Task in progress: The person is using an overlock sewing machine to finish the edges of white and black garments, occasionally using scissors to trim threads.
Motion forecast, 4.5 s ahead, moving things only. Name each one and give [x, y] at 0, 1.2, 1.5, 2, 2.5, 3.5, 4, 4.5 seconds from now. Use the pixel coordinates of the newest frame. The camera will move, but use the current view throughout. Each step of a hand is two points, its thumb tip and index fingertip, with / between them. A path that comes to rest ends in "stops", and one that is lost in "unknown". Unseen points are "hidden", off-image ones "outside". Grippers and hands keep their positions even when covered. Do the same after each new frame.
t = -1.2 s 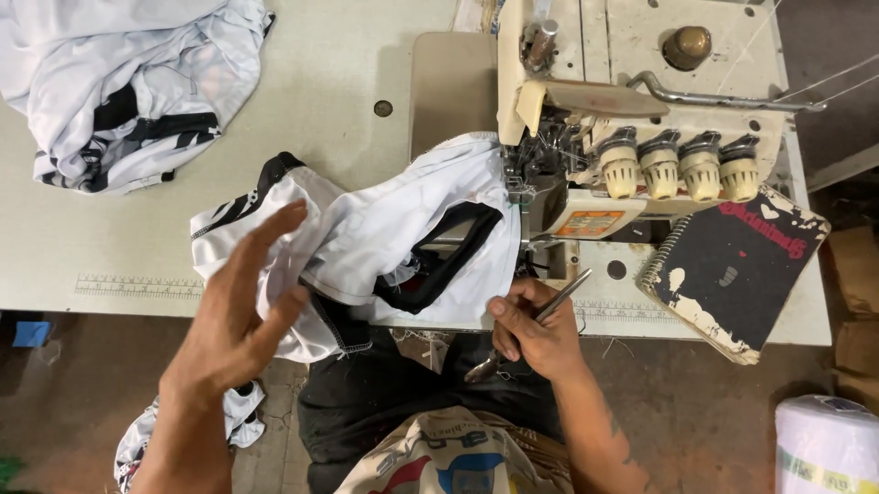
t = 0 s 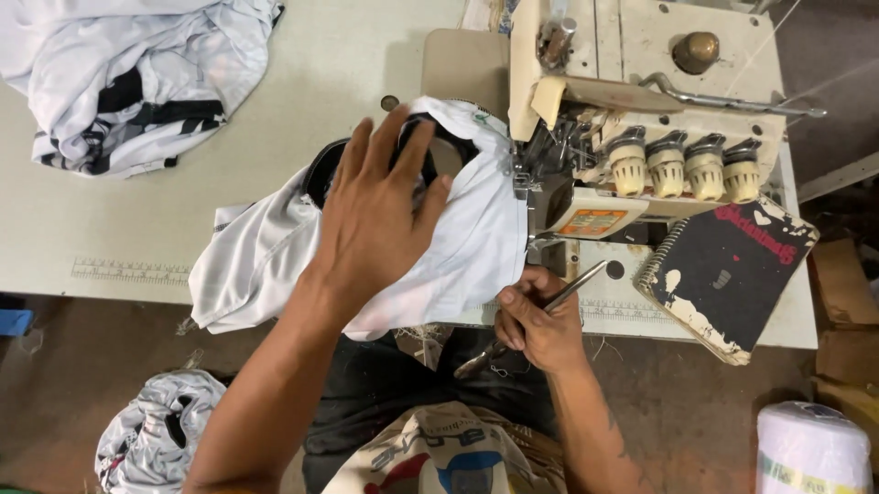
white garment with black trim: [378, 233] [383, 240] [379, 228] [384, 213] [361, 186] [261, 230] [249, 213] [249, 213]
metal scissors: [536, 316] [529, 340] [542, 325] [551, 293] [490, 379] [638, 295] [705, 305] [719, 291]
left hand: [445, 182]/[424, 125] [490, 379]/[505, 280] [468, 278]/[507, 275] [487, 263]/[509, 249] [475, 217]/[477, 164] [331, 251]/[328, 218] [447, 237]/[441, 217] [412, 227]/[414, 210]
right hand: [502, 292]/[508, 290] [500, 302]/[502, 306] [509, 279]/[511, 287] [521, 248]/[546, 241] [499, 379]/[473, 389] [646, 307]/[640, 301] [713, 217]/[725, 207] [753, 174]/[734, 149]

